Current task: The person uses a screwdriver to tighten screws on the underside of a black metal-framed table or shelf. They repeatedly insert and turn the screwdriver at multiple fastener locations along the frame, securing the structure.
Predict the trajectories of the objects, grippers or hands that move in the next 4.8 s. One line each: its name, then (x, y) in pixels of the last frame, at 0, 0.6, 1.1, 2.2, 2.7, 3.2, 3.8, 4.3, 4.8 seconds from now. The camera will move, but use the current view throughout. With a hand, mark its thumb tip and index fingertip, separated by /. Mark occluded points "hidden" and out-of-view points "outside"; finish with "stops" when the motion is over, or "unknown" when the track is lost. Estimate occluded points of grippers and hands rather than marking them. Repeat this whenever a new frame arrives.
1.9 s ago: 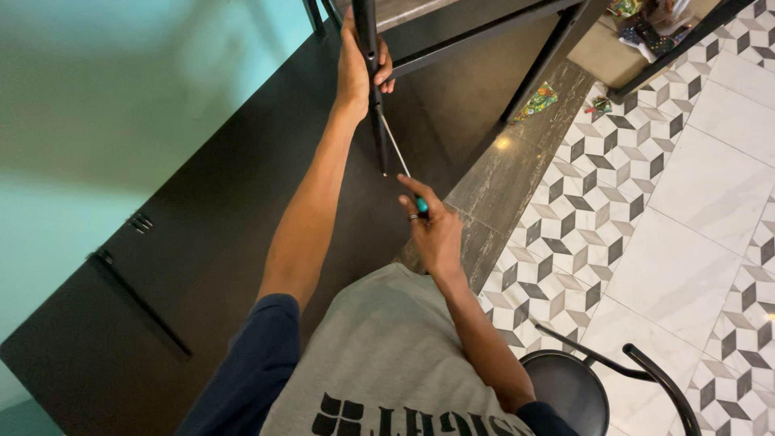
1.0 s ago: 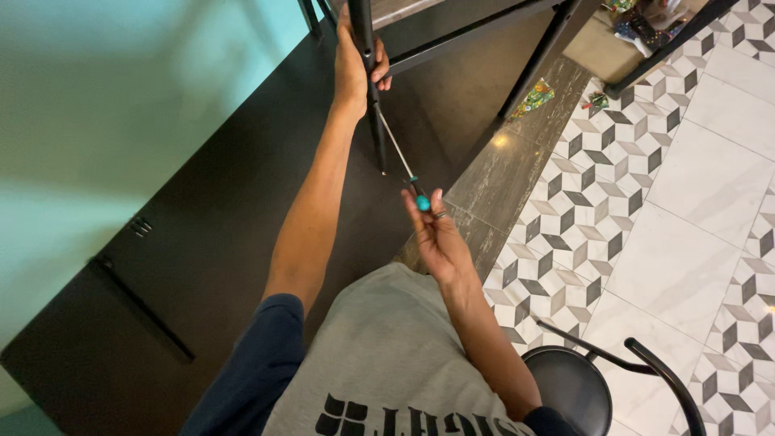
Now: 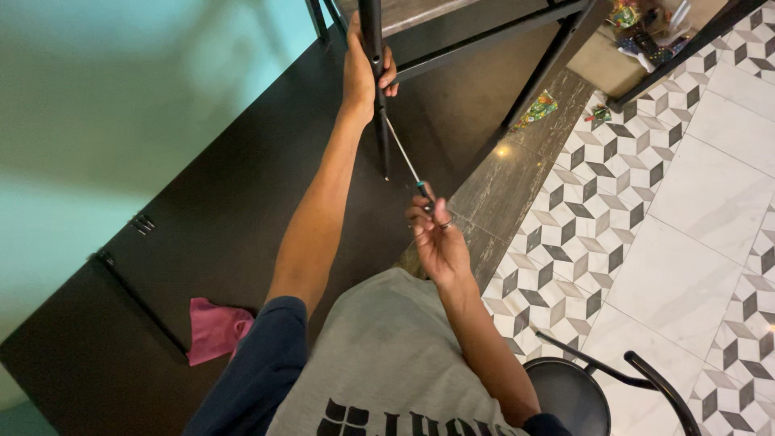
right hand: (446, 200)/(424, 180) (412, 210)/(412, 191) (447, 209)/(420, 203) (434, 203)/(435, 182) (409, 220)/(404, 193) (424, 210)/(400, 194) (407, 219)/(421, 190) (449, 207)/(424, 194) (416, 215)/(438, 186)

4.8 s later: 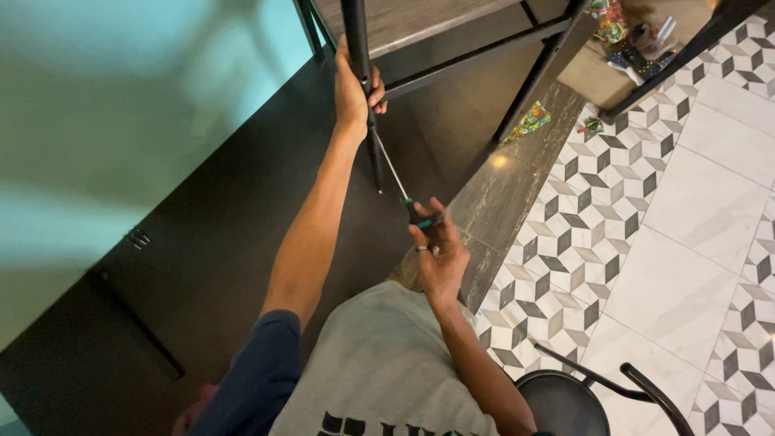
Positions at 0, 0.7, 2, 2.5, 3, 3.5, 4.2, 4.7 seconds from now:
right hand: (412, 227)/(433, 198) (420, 227)/(424, 201) (428, 221)/(459, 198) (417, 224)/(433, 199) (436, 223)/(422, 201) (407, 232)/(438, 198) (438, 215)/(440, 204) (419, 225)/(445, 196)

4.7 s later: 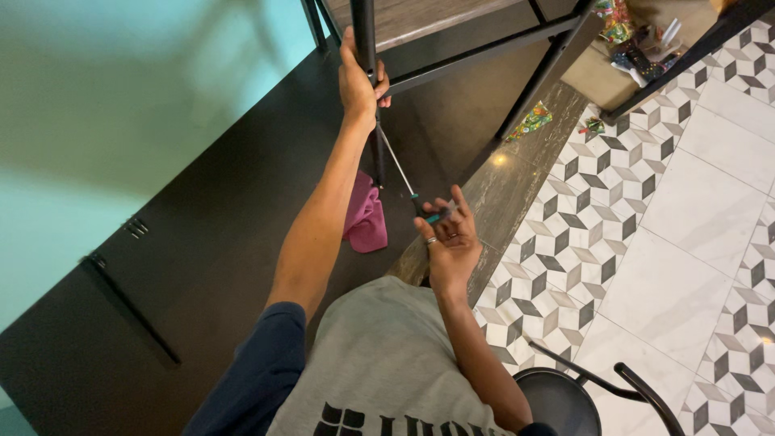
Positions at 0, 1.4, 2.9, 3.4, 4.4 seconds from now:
right hand: (421, 224)/(447, 196) (432, 220)/(439, 196) (411, 226)/(439, 193) (433, 217)/(428, 195) (422, 233)/(416, 203)

